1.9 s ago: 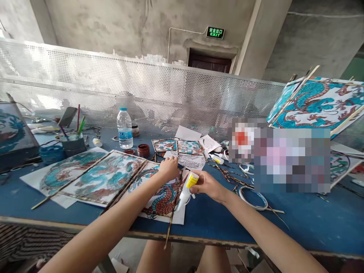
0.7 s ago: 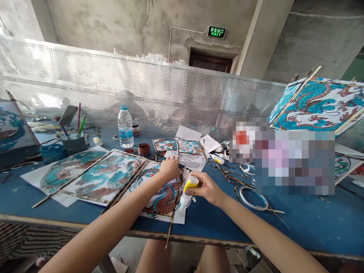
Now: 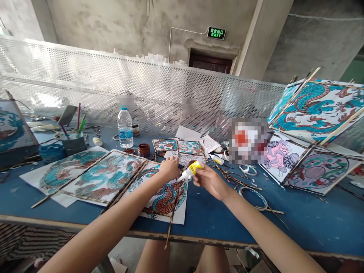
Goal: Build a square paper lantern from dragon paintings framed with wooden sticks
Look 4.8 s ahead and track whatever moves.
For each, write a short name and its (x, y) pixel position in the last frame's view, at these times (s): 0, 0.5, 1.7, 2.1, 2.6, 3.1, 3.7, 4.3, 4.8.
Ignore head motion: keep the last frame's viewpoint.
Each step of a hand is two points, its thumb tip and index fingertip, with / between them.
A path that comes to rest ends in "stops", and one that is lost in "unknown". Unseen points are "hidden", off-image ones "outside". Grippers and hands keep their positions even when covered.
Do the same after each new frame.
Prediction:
white glue bottle with yellow label: (192, 170) (187, 188) (189, 180) (193, 170) (195, 164) (190, 170) (193, 166) (185, 186) (185, 189)
right hand: (196, 170)/(192, 166) (187, 192)/(187, 183) (187, 181)/(190, 177) (191, 171)/(194, 168) (192, 166)/(195, 163) (188, 173)/(190, 170) (190, 169)/(193, 165) (183, 190)/(185, 183) (183, 195)/(185, 186)

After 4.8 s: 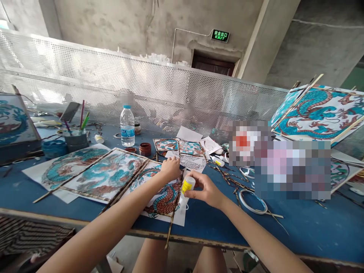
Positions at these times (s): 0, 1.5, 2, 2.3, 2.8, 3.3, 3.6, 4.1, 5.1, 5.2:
white glue bottle with yellow label: (187, 189) (196, 161) (194, 160) (193, 161) (195, 159) (196, 165) (216, 161) (215, 163) (215, 168) (215, 168)
left hand: (178, 169)/(179, 164) (177, 168)/(178, 163) (178, 169)/(179, 162) (178, 169)/(178, 163) (178, 169)/(179, 163) (178, 168)/(179, 163) (179, 166)/(178, 162) (178, 166)/(178, 162) (172, 167)/(170, 163) (171, 168)/(169, 164)
right hand: (185, 195)/(187, 186) (193, 162)/(196, 161) (192, 161)/(195, 159) (191, 162)/(193, 161) (192, 160)/(196, 160) (195, 163)/(198, 163) (212, 155)/(216, 156) unknown

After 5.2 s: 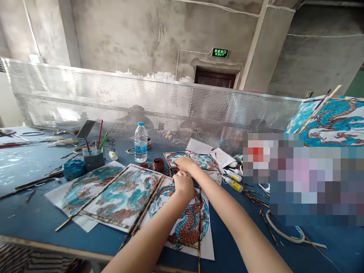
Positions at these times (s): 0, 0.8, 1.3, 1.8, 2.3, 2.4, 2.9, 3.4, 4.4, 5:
single stick-framed dragon painting: (177, 159) (184, 139) (238, 145) (249, 230) (243, 227) (243, 227) (239, 226) (237, 227) (236, 226) (234, 229)
right hand: (176, 165)/(177, 165) (201, 131)/(206, 133) (255, 140)/(259, 139) (258, 271)/(244, 265) (244, 261)/(227, 247) (246, 260)/(228, 244) (234, 259)/(216, 245) (225, 262)/(214, 248) (222, 259)/(203, 244) (207, 202)/(200, 191)

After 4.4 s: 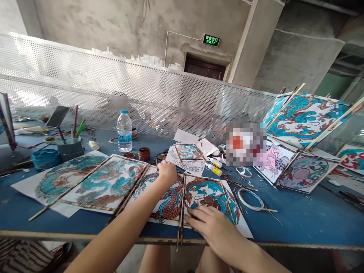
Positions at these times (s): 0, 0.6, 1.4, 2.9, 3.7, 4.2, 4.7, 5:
left hand: (172, 172)/(170, 168) (173, 173)/(171, 168) (173, 173)/(171, 169) (172, 172)/(171, 168) (173, 170)/(173, 168) (174, 170)/(173, 168) (175, 169)/(173, 167) (179, 164)/(175, 164)
right hand: (196, 228)/(181, 219) (188, 186)/(183, 177) (192, 180)/(184, 178) (201, 205)/(185, 205) (215, 172)/(216, 168) (217, 170)/(218, 167) (216, 172)/(215, 163) (218, 173)/(216, 168)

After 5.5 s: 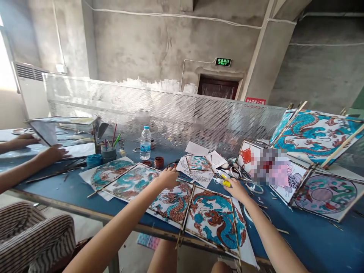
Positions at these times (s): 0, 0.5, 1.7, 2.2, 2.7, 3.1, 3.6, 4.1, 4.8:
white glue bottle with yellow label: (225, 183) (225, 184) (225, 183) (228, 172) (212, 198) (230, 176) (243, 168) (231, 169) (251, 164)
joined pair of stick-framed dragon paintings: (150, 193) (149, 193) hidden (115, 187) stops
single stick-framed dragon painting: (216, 218) (216, 218) hidden (178, 202) stops
left hand: (179, 184)/(178, 177) (114, 181)/(102, 184) unknown
right hand: (225, 186)/(225, 181) (226, 187)/(224, 181) (226, 186)/(225, 180) (227, 175)/(226, 171) (212, 196)/(210, 192) (229, 180)/(230, 175) (241, 166)/(243, 166) (235, 167)/(233, 165) (251, 165)/(253, 160)

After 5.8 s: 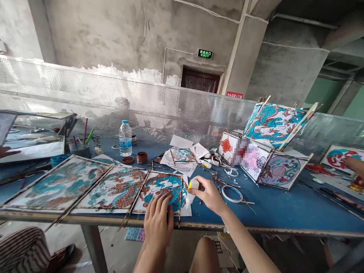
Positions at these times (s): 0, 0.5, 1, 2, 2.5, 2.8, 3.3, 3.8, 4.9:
white glue bottle with yellow label: (192, 190) (190, 179) (189, 177) (191, 182) (188, 171) (188, 169) (189, 171) (192, 191) (204, 164)
right hand: (188, 189)/(192, 189) (188, 179)/(190, 180) (186, 175)/(190, 176) (188, 181)/(191, 180) (186, 171)/(188, 170) (185, 167)/(189, 167) (187, 171)/(190, 169) (189, 191)/(192, 189) (200, 168)/(201, 164)

